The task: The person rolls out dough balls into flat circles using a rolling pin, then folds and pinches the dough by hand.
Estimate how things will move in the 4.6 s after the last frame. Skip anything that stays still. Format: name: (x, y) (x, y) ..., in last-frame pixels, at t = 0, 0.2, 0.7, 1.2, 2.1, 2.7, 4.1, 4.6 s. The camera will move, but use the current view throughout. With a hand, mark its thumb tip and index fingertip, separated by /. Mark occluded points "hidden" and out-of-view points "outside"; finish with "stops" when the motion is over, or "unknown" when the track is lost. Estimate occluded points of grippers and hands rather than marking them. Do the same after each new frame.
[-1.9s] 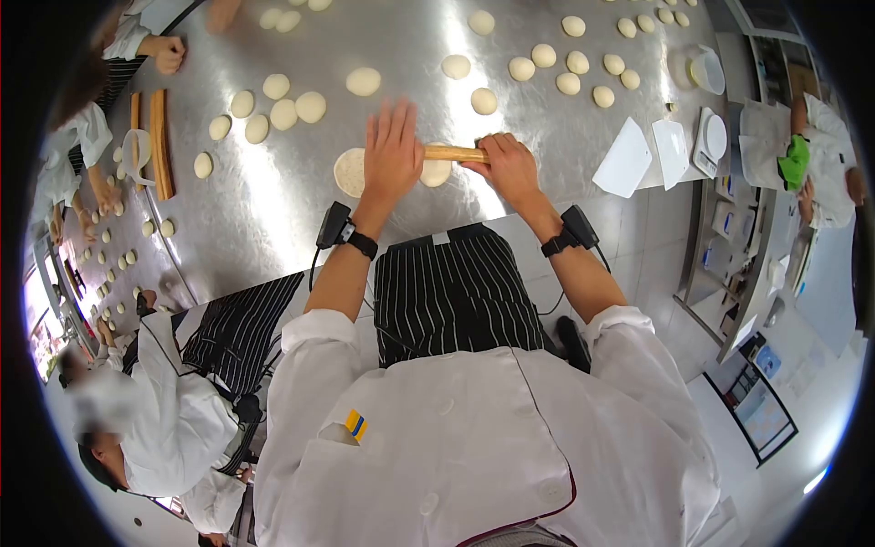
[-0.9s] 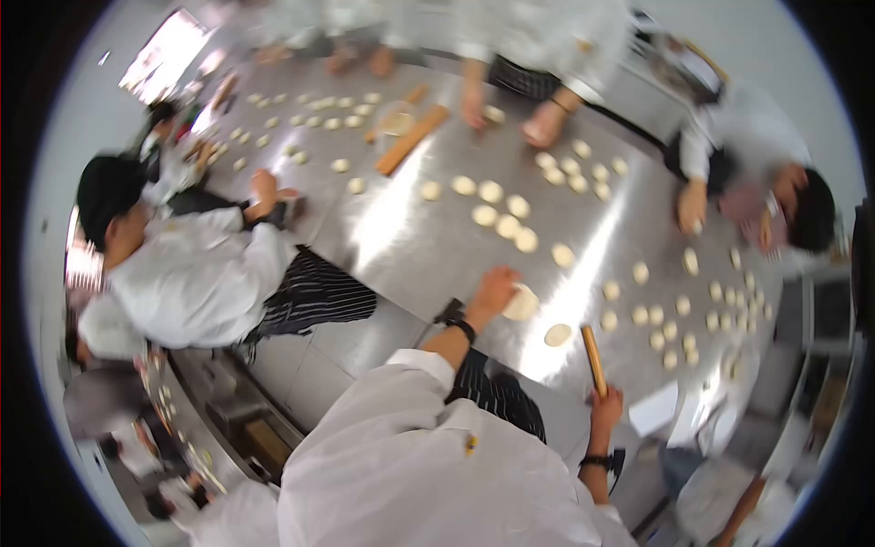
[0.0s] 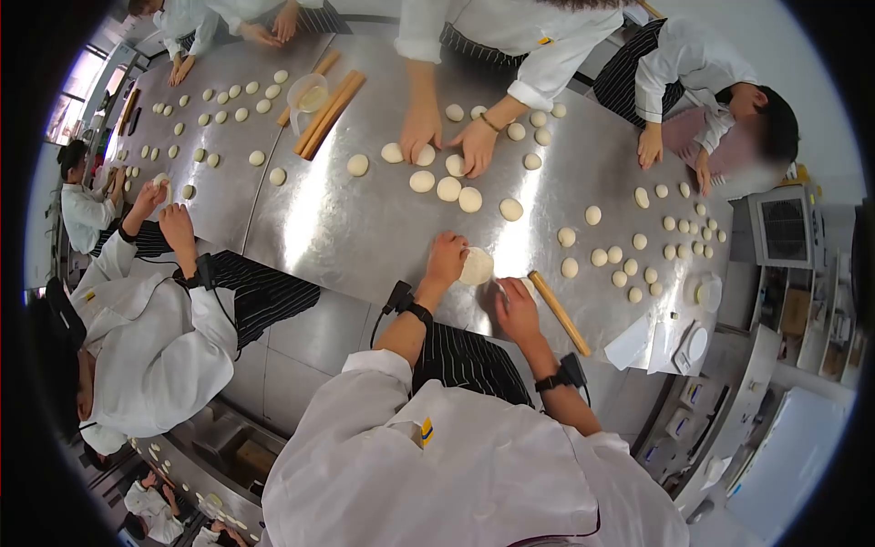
wooden rolling pin: (559, 312) (559, 312) (559, 312) (559, 312) (559, 312) (559, 312) (561, 301) (530, 322)
round flattened dough disc: (473, 265) (472, 266) (471, 272) (471, 276) (427, 279) (425, 262) (422, 255) (422, 255)
left hand: (466, 250)/(466, 246) (467, 251)/(466, 245) (469, 255)/(468, 250) (470, 266)/(474, 257) (422, 271)/(426, 265) (422, 249)/(422, 245) (448, 266)/(453, 258) (492, 284)/(491, 287)
right hand: (502, 297)/(504, 278) (478, 263)/(489, 243) (476, 260)/(483, 253) (480, 270)/(479, 262) (432, 264)/(431, 259) (431, 243)/(427, 238) (562, 327)/(564, 322) (534, 332)/(535, 326)

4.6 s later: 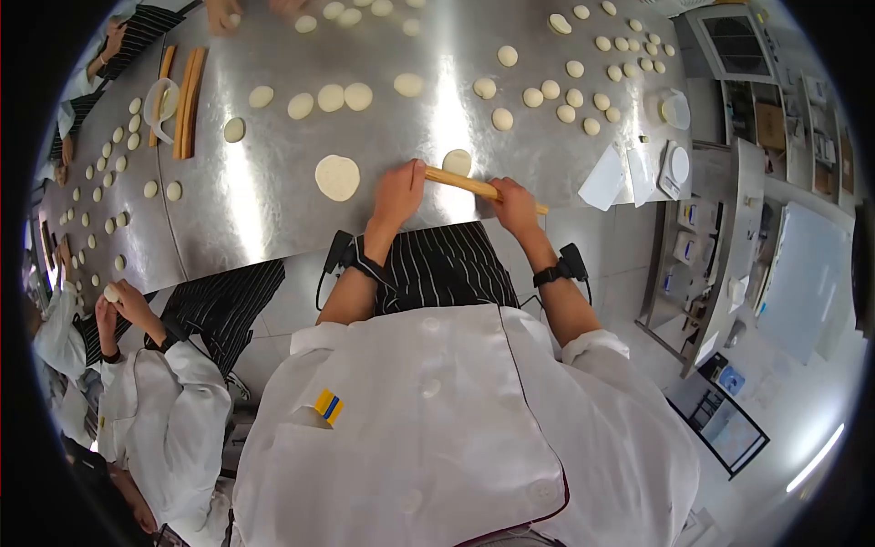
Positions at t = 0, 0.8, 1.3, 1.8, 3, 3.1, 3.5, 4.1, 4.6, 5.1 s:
wooden rolling pin: (481, 189) (473, 157) (470, 139) (530, 177) (484, 157) (484, 152) (472, 148) (547, 209) (552, 202) (503, 160)
left hand: (420, 166)/(421, 170) (440, 137)/(434, 133) (441, 113)/(436, 116) (419, 169)/(421, 154) (437, 138)/(443, 115) (444, 132)/(449, 117) (426, 127)/(427, 120) (456, 151)/(455, 142) (456, 143)/(458, 135) (426, 147)/(428, 136)
right hand: (491, 198)/(489, 191) (478, 163)/(493, 145) (483, 143)/(495, 145) (530, 199)/(539, 205) (505, 180)/(516, 177) (494, 168)/(505, 164) (495, 163)/(500, 157) (550, 237)/(553, 239) (549, 230)/(553, 228) (526, 183)/(529, 176)

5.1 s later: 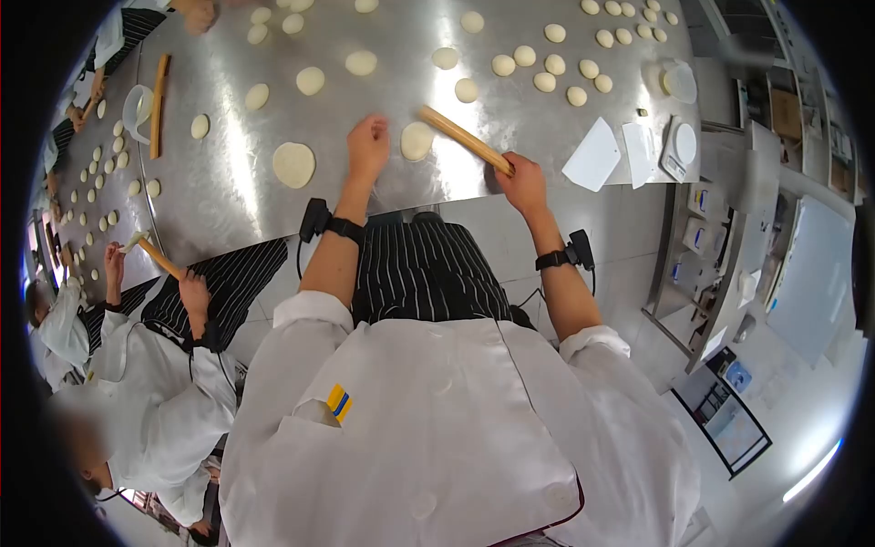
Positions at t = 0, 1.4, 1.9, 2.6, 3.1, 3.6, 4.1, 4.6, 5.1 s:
wooden rolling pin: (470, 142) (443, 118) (446, 165) (437, 186) (466, 152) (427, 141) (431, 130) (449, 118) (514, 188)
left hand: (385, 132)/(387, 120) (408, 100)/(395, 98) (404, 132)/(390, 145) (383, 132)/(385, 137) (398, 124)/(398, 109) (384, 125)/(387, 104) (387, 119)/(392, 95) (379, 110)/(380, 85) (406, 128)/(411, 111)
right hand: (496, 167)/(500, 159) (458, 128)/(471, 117) (464, 180)/(482, 175) (463, 222)/(473, 223) (485, 190)/(492, 194) (456, 167)/(464, 161) (451, 155)/(471, 144) (471, 152)/(491, 157) (504, 229)/(510, 235)

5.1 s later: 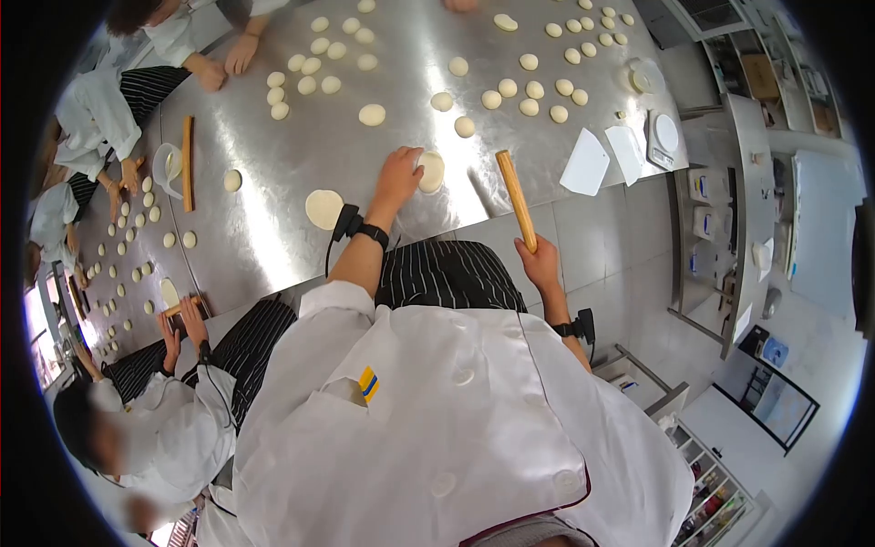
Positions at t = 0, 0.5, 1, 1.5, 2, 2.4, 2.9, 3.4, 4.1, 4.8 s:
wooden rolling pin: (518, 202) (495, 197) (508, 204) (516, 191) (502, 190) (481, 189) (485, 187) (470, 186) (442, 183) (466, 170)
oval flattened dough piece: (429, 171) (431, 173) (431, 177) (426, 159) (409, 197) (410, 196) (412, 191) (408, 195) (409, 193) (413, 189)
left hand: (418, 165)/(420, 150) (428, 158)/(431, 151) (430, 167)/(439, 162) (404, 159)/(410, 153) (402, 206)/(401, 202) (401, 204)/(401, 201) (404, 189)/(402, 188) (400, 203)/(392, 201) (396, 205)/(390, 194) (416, 195)/(416, 178)
right hand: (516, 239)/(522, 244) (490, 234)/(496, 240) (502, 240)/(508, 244) (512, 228)/(518, 234) (503, 227)/(510, 229) (490, 225)/(500, 227) (492, 224)/(500, 225) (481, 222)/(489, 222) (462, 212)/(470, 210) (487, 198)/(492, 197)

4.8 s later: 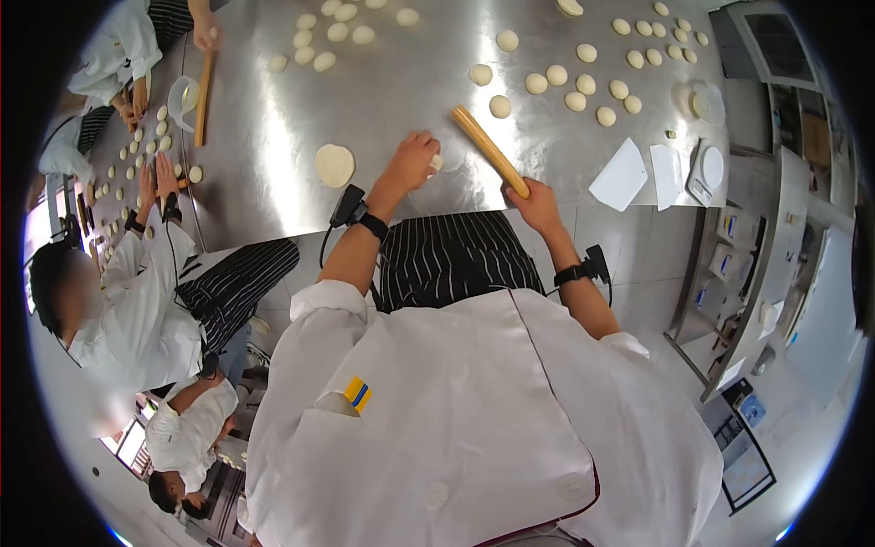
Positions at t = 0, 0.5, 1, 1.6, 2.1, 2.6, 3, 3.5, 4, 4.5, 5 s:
wooden rolling pin: (492, 153) (499, 168) (509, 166) (446, 133) (429, 133) (442, 131) (452, 125) (467, 118) (459, 122) (443, 132) (458, 123)
oval flattened dough piece: (431, 161) (414, 132) (421, 128) (428, 129) stops
left hand: (433, 169)/(436, 151) (417, 129)/(422, 123) (419, 130)/(414, 125) (397, 111)/(388, 97) (422, 94)/(422, 76) (438, 84)/(439, 71) (453, 77)/(452, 67) (459, 64)/(461, 60) (450, 76)/(454, 74) (445, 84)/(456, 68) (457, 73)/(459, 54)
right hand: (508, 188)/(514, 188) (516, 202)/(521, 201) (524, 203)/(529, 201) (459, 172)/(468, 159) (429, 162)/(446, 142) (438, 154)/(456, 140) (453, 145)/(466, 142) (472, 140)/(487, 138) (465, 146)/(480, 141) (444, 154)/(459, 150) (458, 140)/(477, 138)

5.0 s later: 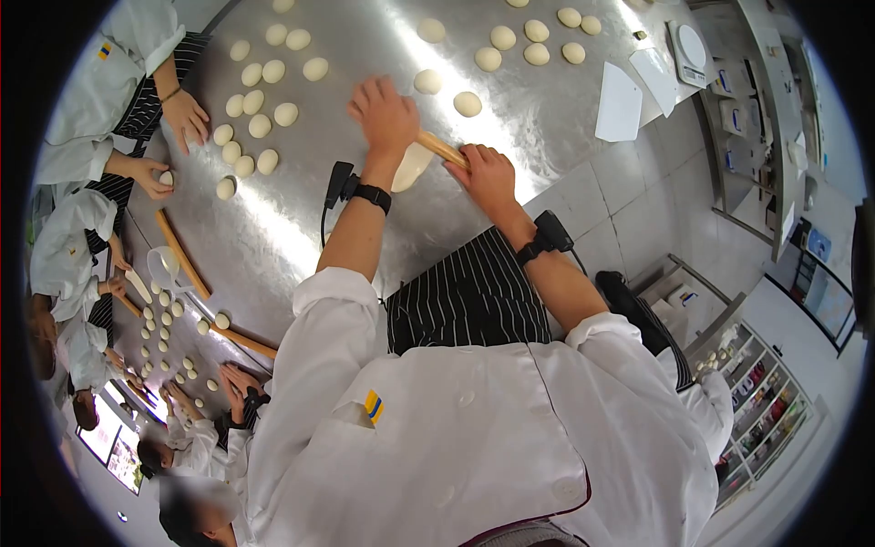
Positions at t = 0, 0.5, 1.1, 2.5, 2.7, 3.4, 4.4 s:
wooden rolling pin: (435, 145) (535, 204) (548, 129) (544, 112) (544, 112) (530, 132) (415, 178)
oval flattened dough piece: (413, 163) (412, 162) (408, 166) (414, 188) (413, 177) stops
left hand: (402, 96)/(391, 76) (392, 165)/(374, 168) (397, 175)/(382, 179) (405, 199)/(409, 175) (399, 184)/(405, 157) (365, 199)/(352, 180) (372, 141)/(363, 129)
right hand: (446, 165)/(463, 151) (556, 211)/(567, 207) (585, 125)/(579, 115) (421, 192)/(419, 184) (433, 186)/(429, 169) (547, 139)/(543, 123) (437, 201)/(447, 167)

